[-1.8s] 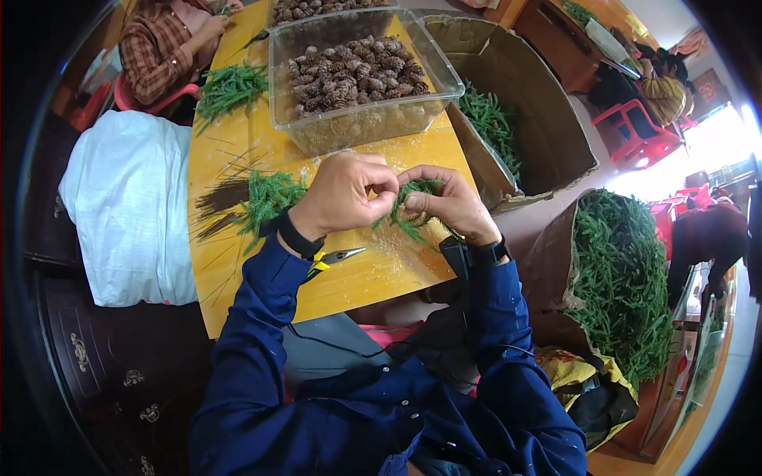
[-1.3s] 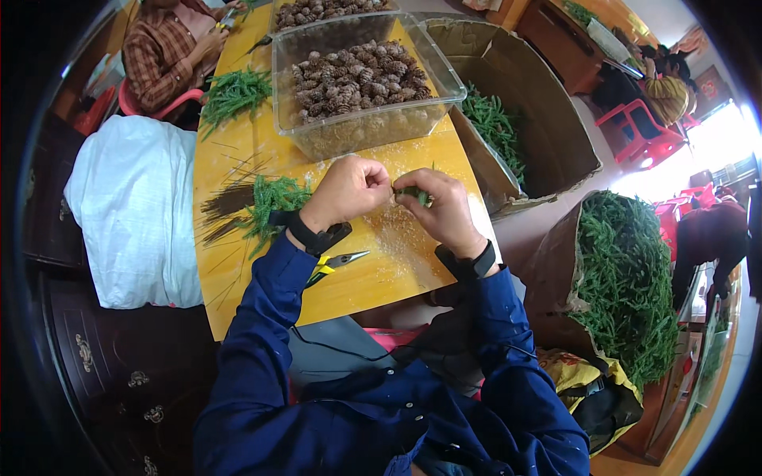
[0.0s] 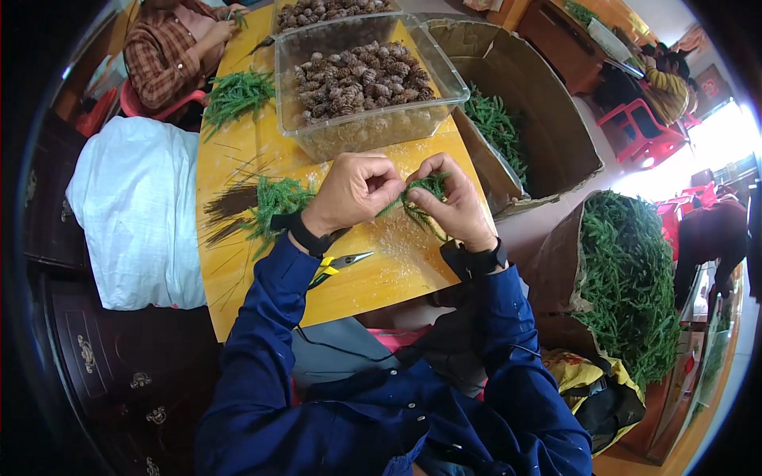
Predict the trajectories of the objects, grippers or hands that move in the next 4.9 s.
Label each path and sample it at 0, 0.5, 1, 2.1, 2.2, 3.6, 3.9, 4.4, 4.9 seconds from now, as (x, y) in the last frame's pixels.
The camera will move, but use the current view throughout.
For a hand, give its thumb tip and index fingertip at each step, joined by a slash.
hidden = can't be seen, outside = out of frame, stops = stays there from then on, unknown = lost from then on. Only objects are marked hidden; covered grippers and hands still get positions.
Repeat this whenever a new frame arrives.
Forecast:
green pine sprig bundle with wire: (421, 194) (426, 198) (426, 203) (428, 196) (427, 197) (430, 198) (427, 198) (423, 198) (426, 211)
left hand: (398, 187)/(393, 190) (392, 177)/(397, 173) (402, 198)/(404, 191) (399, 191)/(400, 188) (398, 192)/(399, 189) (399, 193)/(394, 201) (393, 192)/(387, 201) (381, 185)/(378, 192) (396, 200)/(403, 199)

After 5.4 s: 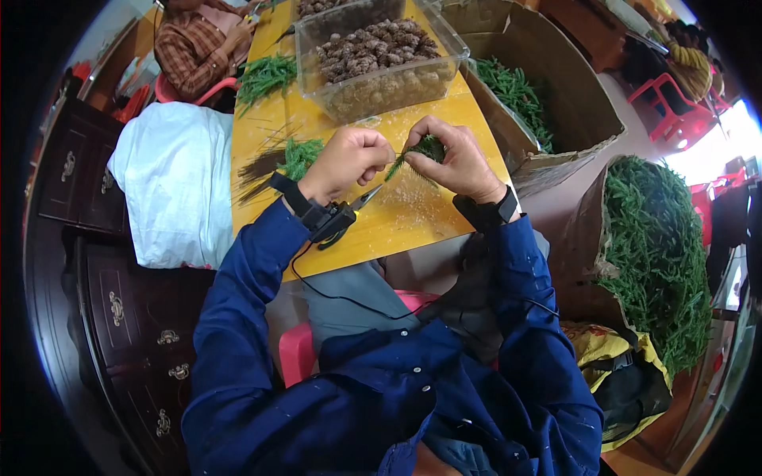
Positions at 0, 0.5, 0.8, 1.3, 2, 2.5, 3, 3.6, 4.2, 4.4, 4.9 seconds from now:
green pine sprig bundle with wire: (423, 150) (446, 134) (449, 133) (449, 140) (468, 126) stops
yellow and black needle-nose pliers: (355, 205) (355, 205) (345, 212) (357, 188) (436, 98) (442, 93) (445, 95) (445, 94) (441, 98) stops
left hand: (389, 160)/(387, 163) (349, 235)/(336, 204) (345, 241)/(334, 212) (351, 235)/(364, 220) (429, 144)/(438, 125) (434, 140)/(445, 125) (432, 139)/(441, 122) (427, 139)/(443, 125) (425, 141)/(428, 124) (424, 139)/(424, 124) (421, 140)/(423, 120)
right hand: (412, 160)/(415, 144) (447, 117)/(453, 107) (454, 109)/(456, 104) (455, 111)/(451, 108) (480, 98)/(476, 99) (468, 102)/(466, 103) (460, 107)/(463, 108) (458, 105)/(460, 108) (453, 112)/(458, 115) (454, 113)/(459, 115) (460, 106)/(460, 111)

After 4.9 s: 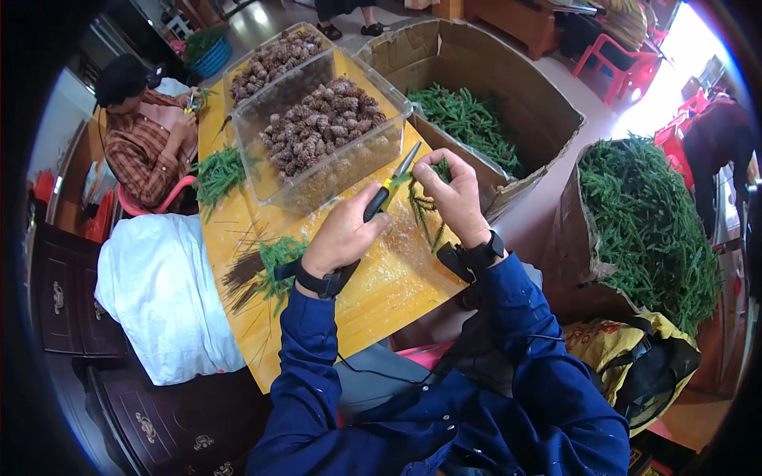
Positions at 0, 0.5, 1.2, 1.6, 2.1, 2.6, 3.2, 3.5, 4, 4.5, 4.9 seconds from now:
green pine sprig bundle with wire: (426, 186) (410, 218) hidden hidden hidden (430, 207) (414, 193) (417, 197) (419, 200) (418, 201) (425, 205)
yellow and black needle-nose pliers: (392, 186) (377, 208) (364, 252) (354, 265) (341, 259) (353, 227) (365, 213) (376, 214) (377, 217) (379, 216) (382, 231)
left hand: (387, 217)/(383, 193) (370, 236)/(367, 208) (367, 287)/(364, 254) (363, 304)/(359, 265) (357, 290)/(357, 265) (360, 260)/(356, 231) (363, 242)/(358, 219) (374, 245)/(368, 222) (375, 246)/(369, 223) (377, 245)/(374, 223) (374, 254)/(397, 247)
right hand: (416, 169)/(418, 173) (403, 185)/(403, 190) unknown

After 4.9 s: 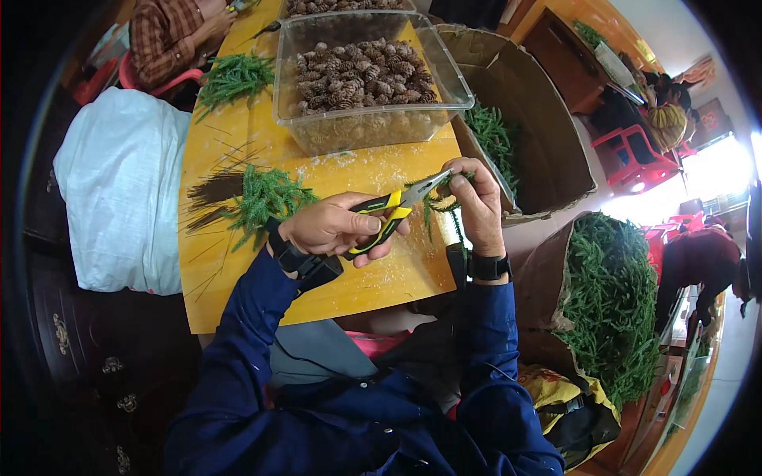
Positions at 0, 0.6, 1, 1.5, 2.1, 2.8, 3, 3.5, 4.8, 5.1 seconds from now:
green pine sprig bundle with wire: (444, 198) (437, 193) (434, 189) (436, 196) (437, 197) (466, 176) (471, 177) (472, 182) hidden hidden
yellow and black needle-nose pliers: (398, 205) (398, 203) (395, 199) (398, 204) (399, 203) (392, 193) (393, 189) (393, 187) (367, 243) (372, 239)
left hand: (384, 224)/(403, 226) (370, 214)/(406, 233) (373, 214)/(404, 224) (379, 217)/(406, 228) (379, 224)/(411, 210) (371, 219)/(408, 200) (371, 216)/(407, 200) (377, 211)/(409, 195) (373, 261)/(363, 240) (368, 253)/(359, 232)
right hand: (454, 178)/(447, 171) (451, 176)/(447, 169) (452, 174)/(444, 167) (451, 173)/(443, 171) (446, 171)/(440, 171) (490, 159)/(481, 153) (495, 159)/(487, 152) (494, 162)/(488, 161) outside outside/(556, 457)

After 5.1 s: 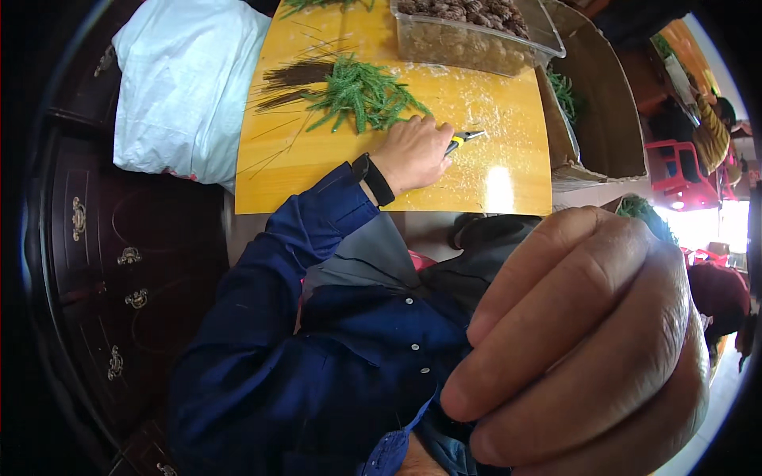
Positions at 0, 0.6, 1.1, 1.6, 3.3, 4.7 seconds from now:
small bunch of green pine sprigs: hidden hidden hidden (447, 100) (470, 74) (470, 74)
left hand: (442, 160)/(436, 139) (454, 147)/(447, 124) (379, 124)/(381, 112) (425, 128)/(435, 122) (282, 225)/(272, 197) (486, 96)/(493, 93)
right hand: (672, 354)/(664, 308) (526, 93)/(504, 109) (486, 90)/(475, 101) (448, 107)/(443, 94) (503, 34)/(507, 33) (556, 91)/(548, 66)

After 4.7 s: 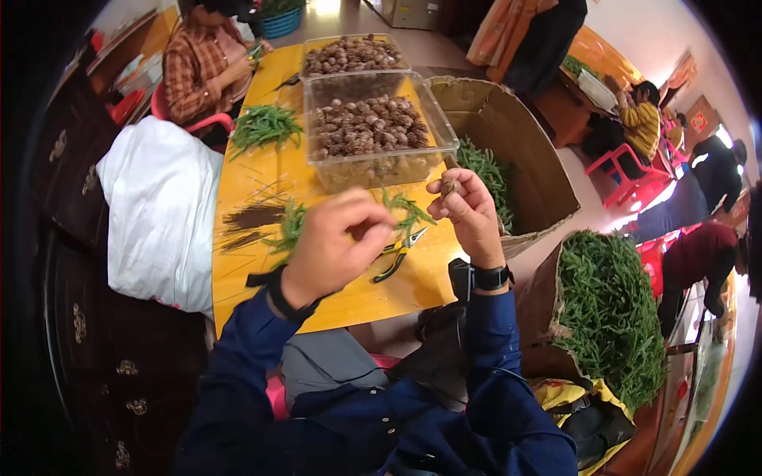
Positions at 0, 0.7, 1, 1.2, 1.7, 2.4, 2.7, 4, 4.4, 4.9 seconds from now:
small brown pine cone: (449, 187) (463, 192) (461, 197) (468, 199) (463, 193) (459, 193) (460, 194) (458, 204) (458, 215) (453, 218)
left hand: (382, 228)/(387, 224) (439, 184)/(444, 183) (446, 190)/(448, 190) (454, 193)/(453, 195) (446, 189)/(444, 193) (446, 189)/(440, 192) (447, 191)/(441, 191) (445, 185)/(444, 184) (455, 199)/(464, 193) (451, 217)/(463, 191)
right hand: (451, 193)/(444, 170) (466, 192)/(457, 178) (478, 190)/(461, 182) (485, 194)/(469, 184) (471, 191)/(466, 180) (469, 192)/(463, 181) (475, 191)/(464, 182) (476, 193)/(460, 191) (469, 199)/(456, 204) (461, 202)/(446, 212)

